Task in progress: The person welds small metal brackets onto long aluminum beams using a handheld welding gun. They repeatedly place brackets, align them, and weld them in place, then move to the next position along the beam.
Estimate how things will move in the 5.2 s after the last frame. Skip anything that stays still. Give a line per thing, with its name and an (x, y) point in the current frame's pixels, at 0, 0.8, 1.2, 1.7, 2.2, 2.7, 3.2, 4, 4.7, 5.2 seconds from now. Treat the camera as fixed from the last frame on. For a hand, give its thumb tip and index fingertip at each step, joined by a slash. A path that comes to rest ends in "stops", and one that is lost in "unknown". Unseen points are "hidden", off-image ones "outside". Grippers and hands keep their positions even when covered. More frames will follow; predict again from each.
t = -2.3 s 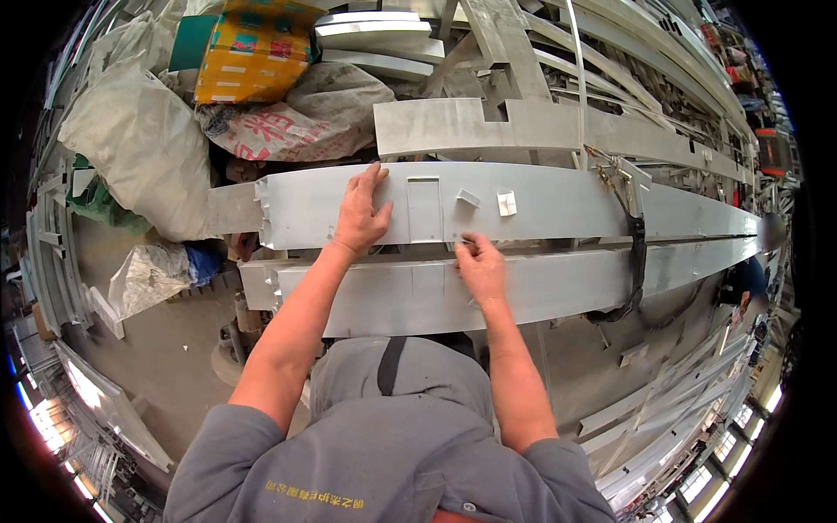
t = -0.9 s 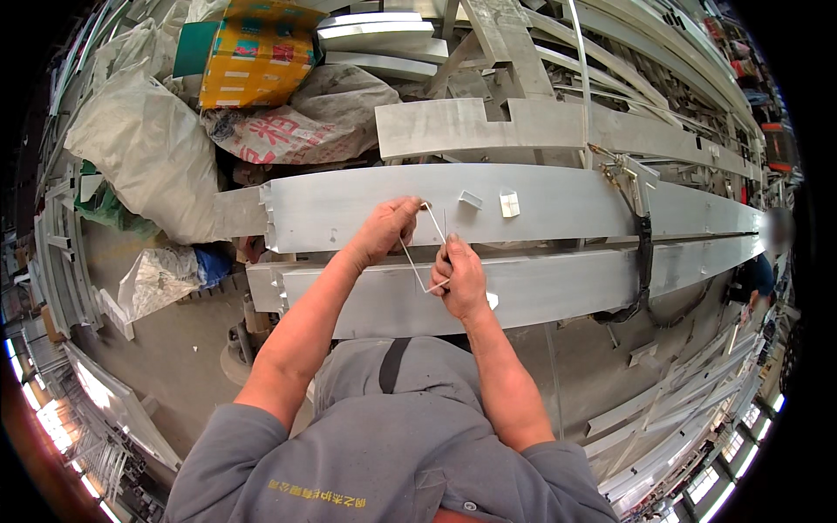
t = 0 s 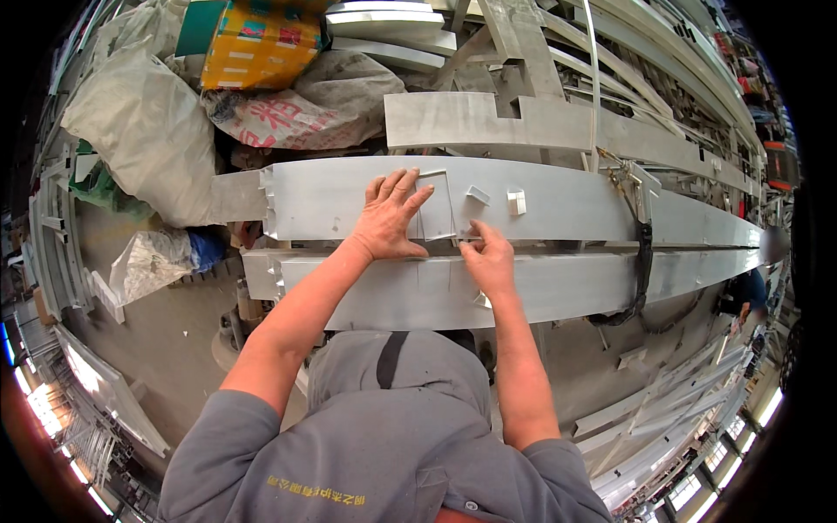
thin rectangular metal frame: (434, 205) (447, 241) (447, 243) (443, 248) (429, 226) (430, 207) stops
small aluminum angle bracket: (477, 195) (477, 195) (477, 195) (477, 195) (477, 195) (477, 195) (478, 204) (434, 232) stops
left hand: (419, 250)/(429, 186) (421, 283)/(421, 226) (425, 270)/(430, 274) (426, 273)/(430, 278) (414, 253)/(416, 261) (403, 239)/(401, 191) (421, 242)/(422, 186) (418, 242)/(419, 189) (420, 243)/(424, 198) (425, 242)/(430, 231)
right hand: (465, 246)/(472, 221) (470, 222)/(470, 202) (467, 221)/(474, 207) (465, 226)/(473, 213) (444, 242)/(438, 233) (463, 219)/(469, 211) (486, 216)/(487, 207) (444, 244)/(442, 236) (443, 244)/(443, 237) (571, 227)/(591, 216)

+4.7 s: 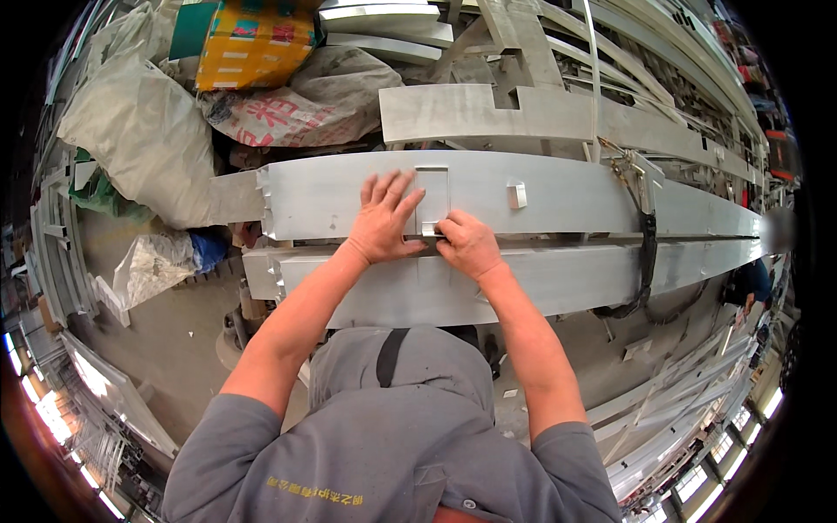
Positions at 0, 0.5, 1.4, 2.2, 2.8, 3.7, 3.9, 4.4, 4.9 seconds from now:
handheld welding gun with black cable: (646, 170) (646, 170) (657, 248) (507, 485) (524, 452) (593, 311) (534, 315) (522, 308) (523, 307)
left hand: (420, 238)/(422, 193) (425, 237)/(430, 226) (410, 235)/(411, 226) (431, 224)/(432, 216) stops
right hand: (443, 238)/(443, 231) (573, 219)/(594, 207) (625, 276)/(646, 267) (468, 479)/(520, 452) (489, 427)/(513, 365) (573, 317)/(561, 315) (533, 313)/(523, 315) (518, 304)/(508, 303) (516, 305)/(506, 301)

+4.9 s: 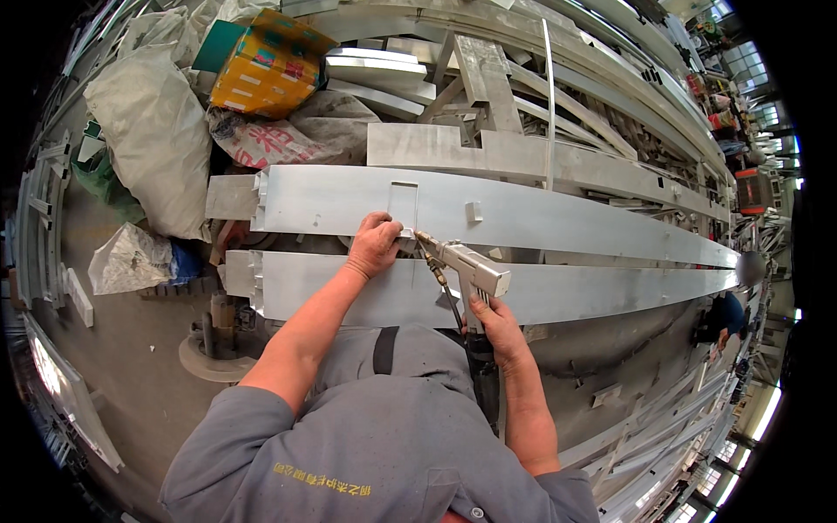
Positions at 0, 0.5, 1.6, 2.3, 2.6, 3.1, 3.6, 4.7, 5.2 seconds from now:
small aluminum angle bracket: (473, 212) (473, 212) (473, 212) (469, 197) (349, 189) (309, 207) (346, 198) (406, 192) (406, 193)
handheld welding gun with black cable: (475, 271) (474, 271) (509, 274) (575, 279) (548, 268) (507, 253) (515, 251) (477, 241) (471, 235)
left hand: (394, 240)/(399, 230) (394, 241)/(399, 230) (393, 244)/(399, 228) (468, 221)/(472, 204) (352, 197)/(347, 174) (309, 208)/(304, 186) (338, 199)/(336, 193) (391, 194)/(394, 189) (390, 195)/(395, 190)
right hand: (472, 294)/(464, 299) (469, 295)/(463, 301) (503, 299)/(491, 307) (569, 304)/(553, 307) (542, 295)/(528, 299) (505, 283)/(492, 290) (500, 281)/(490, 281) (472, 259)/(461, 273) (467, 249)/(456, 267)

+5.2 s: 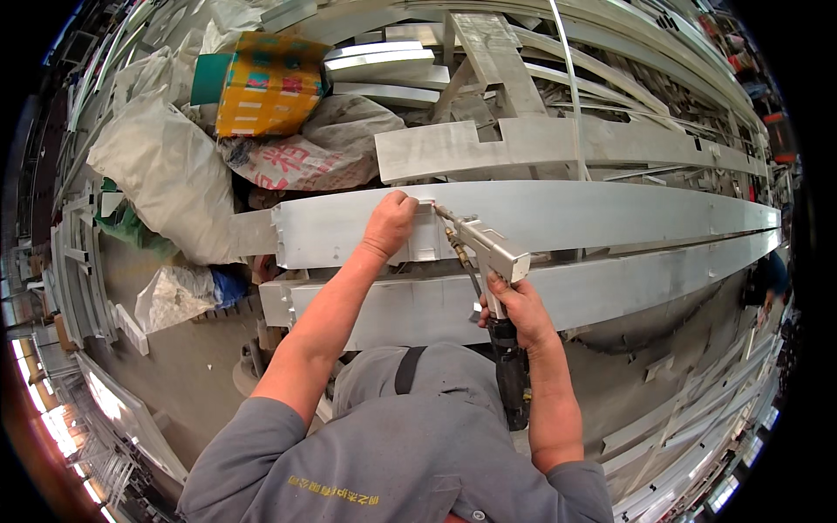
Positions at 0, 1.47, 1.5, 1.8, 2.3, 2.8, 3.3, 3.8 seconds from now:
handheld welding gun with black cable: (496, 252) (527, 286) (527, 286) (491, 302) (409, 320) (385, 326) (347, 302) (342, 244)
left hand: (409, 210)/(413, 205) (413, 224)/(407, 227) (413, 223)/(407, 227) (368, 225)/(360, 228) (464, 443)/(507, 396) (487, 510)/(497, 497) outside (336, 453)/(356, 454)
right hand: (490, 273)/(484, 286) (514, 314)/(506, 316) (512, 316)/(505, 317) (475, 335)/(477, 316) (425, 365)/(443, 331) (553, 389)/(570, 390) (511, 412)/(522, 408) (450, 424)/(474, 421)

